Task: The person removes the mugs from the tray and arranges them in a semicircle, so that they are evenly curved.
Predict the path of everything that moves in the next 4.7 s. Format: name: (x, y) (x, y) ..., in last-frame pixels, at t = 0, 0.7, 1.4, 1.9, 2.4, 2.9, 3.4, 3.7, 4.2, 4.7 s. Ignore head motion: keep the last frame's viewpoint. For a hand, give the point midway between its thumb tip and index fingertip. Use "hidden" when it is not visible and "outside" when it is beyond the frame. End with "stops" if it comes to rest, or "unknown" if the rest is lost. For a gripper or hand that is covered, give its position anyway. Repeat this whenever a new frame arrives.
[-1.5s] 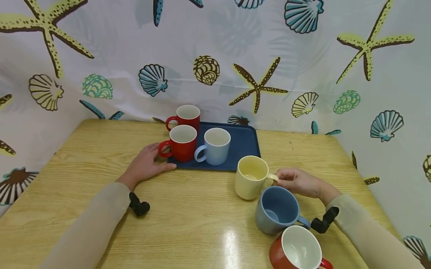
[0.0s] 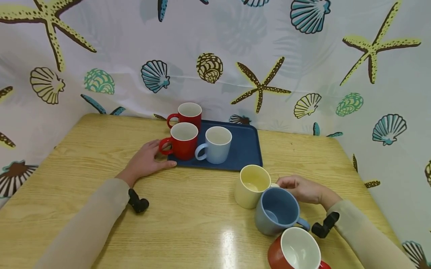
right hand: (260, 187) (264, 179) (264, 162) (256, 154) (245, 157) (244, 161) stops

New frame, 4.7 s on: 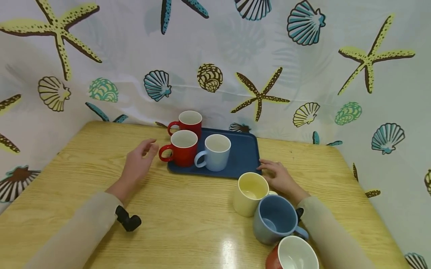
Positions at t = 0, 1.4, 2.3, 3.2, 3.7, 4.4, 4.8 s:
red mug with white interior: (184, 148) (184, 148) (182, 148) (178, 161) (190, 172) (212, 182) (217, 183)
left hand: (154, 142) (160, 148) (160, 147) (152, 162) (163, 172) (181, 179) (187, 177)

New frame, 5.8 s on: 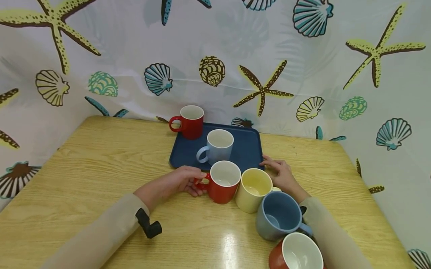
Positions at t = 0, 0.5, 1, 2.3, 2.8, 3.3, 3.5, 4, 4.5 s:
light blue mug with white interior: (220, 148) (220, 148) (220, 148) (220, 148) (218, 149) (216, 150) (213, 150) (210, 152) (201, 151)
left hand: (193, 174) (193, 171) (189, 153) (194, 150) (192, 150) (188, 151) (187, 150) (184, 154) (178, 159)

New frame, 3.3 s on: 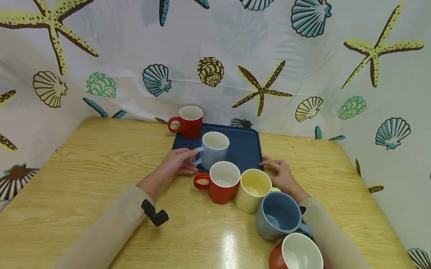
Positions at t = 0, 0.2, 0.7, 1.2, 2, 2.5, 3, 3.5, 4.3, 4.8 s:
light blue mug with white interior: (215, 150) (212, 150) (209, 153) (200, 152) (189, 156) (177, 165) (177, 183) (188, 195) (196, 198) (195, 197)
left hand: (187, 152) (186, 151) (183, 154) (177, 160) (165, 169) (154, 177) (150, 192) (154, 203) (162, 201) (163, 197)

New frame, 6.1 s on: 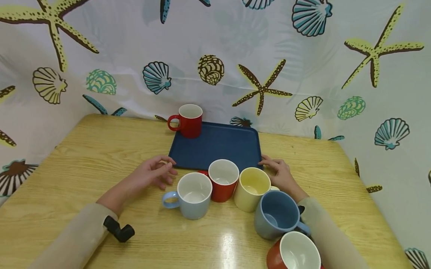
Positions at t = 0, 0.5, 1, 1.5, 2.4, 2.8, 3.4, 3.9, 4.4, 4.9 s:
red mug with white interior: (191, 121) (191, 121) (191, 121) (191, 121) (190, 121) (191, 121) (192, 123) (187, 123) (185, 129) (179, 131)
left hand: (167, 161) (162, 140) (161, 130) (161, 123) (166, 120) (168, 121) (173, 123) (168, 126) (164, 132) (158, 135)

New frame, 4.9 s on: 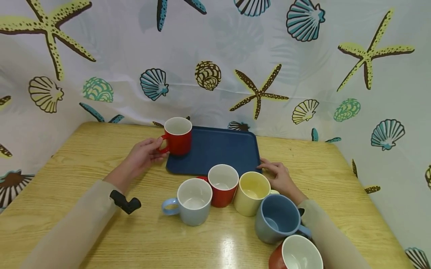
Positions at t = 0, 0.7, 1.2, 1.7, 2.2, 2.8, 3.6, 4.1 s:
red mug with white interior: (178, 136) (169, 143) (161, 149) (153, 164) (141, 178) (125, 212) (153, 242) (162, 238)
left hand: (157, 141) (146, 149) (136, 157) (126, 169) (113, 182) (91, 214) (116, 235) (125, 232)

